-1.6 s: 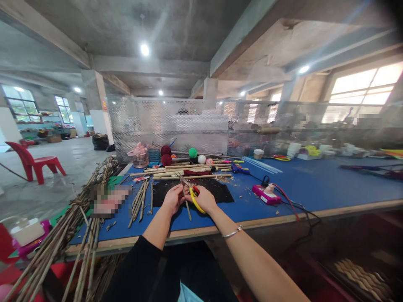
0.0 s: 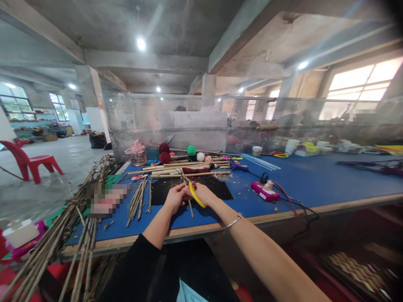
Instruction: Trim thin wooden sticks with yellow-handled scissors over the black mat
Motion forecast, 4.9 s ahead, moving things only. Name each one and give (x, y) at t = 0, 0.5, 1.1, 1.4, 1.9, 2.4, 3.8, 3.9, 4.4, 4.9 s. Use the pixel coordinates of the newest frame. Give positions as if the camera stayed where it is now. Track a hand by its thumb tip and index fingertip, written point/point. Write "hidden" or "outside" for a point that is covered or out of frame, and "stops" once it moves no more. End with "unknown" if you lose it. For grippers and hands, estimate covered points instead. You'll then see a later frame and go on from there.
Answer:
right hand: (186, 192)/(189, 189) (186, 193)/(191, 196) (189, 188)/(197, 193) (186, 188)/(195, 190) (183, 193)/(189, 189) (185, 189)/(190, 191) stops

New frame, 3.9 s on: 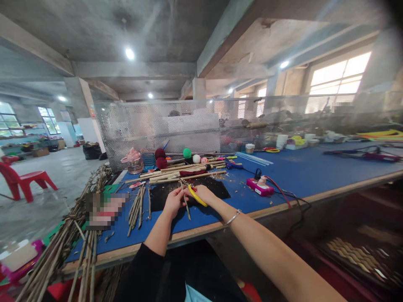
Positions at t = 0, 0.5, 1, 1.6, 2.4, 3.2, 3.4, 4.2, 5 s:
right hand: (185, 192)/(191, 197) (183, 196)/(188, 196) (185, 195)/(190, 197) (188, 187)/(194, 189) (186, 198)/(188, 191) (186, 196)/(189, 187) (186, 196)/(190, 189) (185, 196)/(192, 189) (186, 197)/(193, 191)

